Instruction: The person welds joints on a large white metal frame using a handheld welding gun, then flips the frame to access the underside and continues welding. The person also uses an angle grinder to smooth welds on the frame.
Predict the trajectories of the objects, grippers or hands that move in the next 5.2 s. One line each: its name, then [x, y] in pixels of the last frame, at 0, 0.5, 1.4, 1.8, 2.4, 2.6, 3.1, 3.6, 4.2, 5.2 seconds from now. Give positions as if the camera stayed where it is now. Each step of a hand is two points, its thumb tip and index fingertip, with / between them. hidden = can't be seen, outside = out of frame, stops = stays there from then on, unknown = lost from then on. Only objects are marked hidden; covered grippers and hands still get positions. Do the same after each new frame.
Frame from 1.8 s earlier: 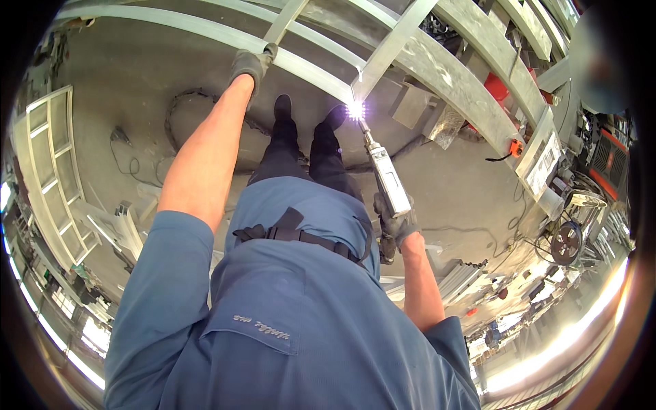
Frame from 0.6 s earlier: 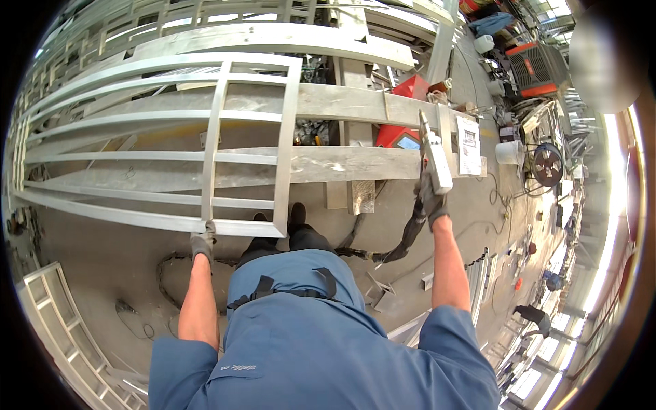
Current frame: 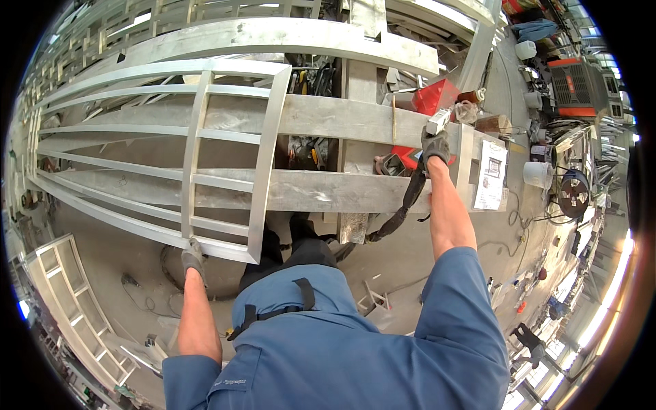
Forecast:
handheld welding gun: [438, 123] [429, 121] [427, 131] stops
thin brass-colored stick: [395, 118] [395, 118] [383, 117] [324, 156] [324, 160] hidden hidden hidden hidden hidden
left hand: [193, 235]/[195, 242] [194, 237]/[194, 244] [196, 238]/[193, 241] [199, 238]/[195, 242] [200, 238]/[200, 242] [199, 241]/[198, 244] [204, 233]/[200, 234] [248, 218]/[238, 214] [194, 297]/[196, 294] [237, 342]/[243, 343]
right hand: [425, 125]/[438, 133] [417, 134]/[437, 127] [381, 134]/[387, 130] [343, 169]/[342, 165] [328, 167]/[329, 160] [321, 156]/[323, 151] [336, 168]/[339, 160] [334, 221]/[335, 213] [245, 197]/[245, 188] [243, 251]/[246, 239]

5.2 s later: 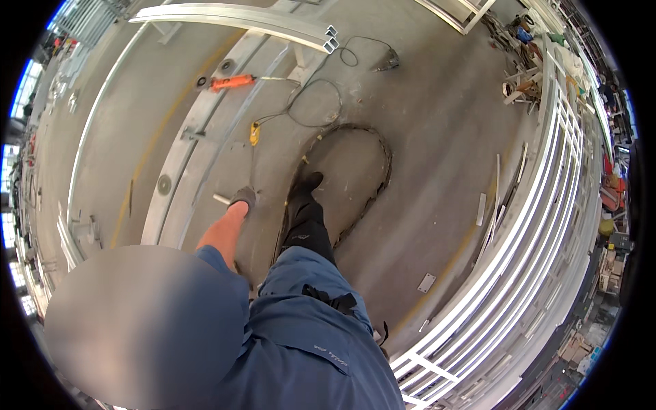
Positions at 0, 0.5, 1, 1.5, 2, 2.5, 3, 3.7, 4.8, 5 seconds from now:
orange angle grinder: [230, 82] [225, 86] [225, 98] [326, 98] [451, 408] outside outside [377, 390] stops
left hand: [259, 194]/[250, 191] [241, 88]/[242, 96] [225, 104]/[225, 108] [302, 116]/[298, 118] [408, 378]/[424, 366] outside [393, 395]/[374, 400] [361, 384]/[368, 361] [363, 380]/[371, 361] [363, 378]/[371, 361]
right hand: [371, 344]/[373, 343] [388, 320]/[386, 324] [362, 266]/[364, 270] [385, 273]/[386, 273] [420, 391]/[435, 365] outside outside [356, 370]/[347, 367] [364, 371]/[346, 370] [364, 371]/[345, 369]

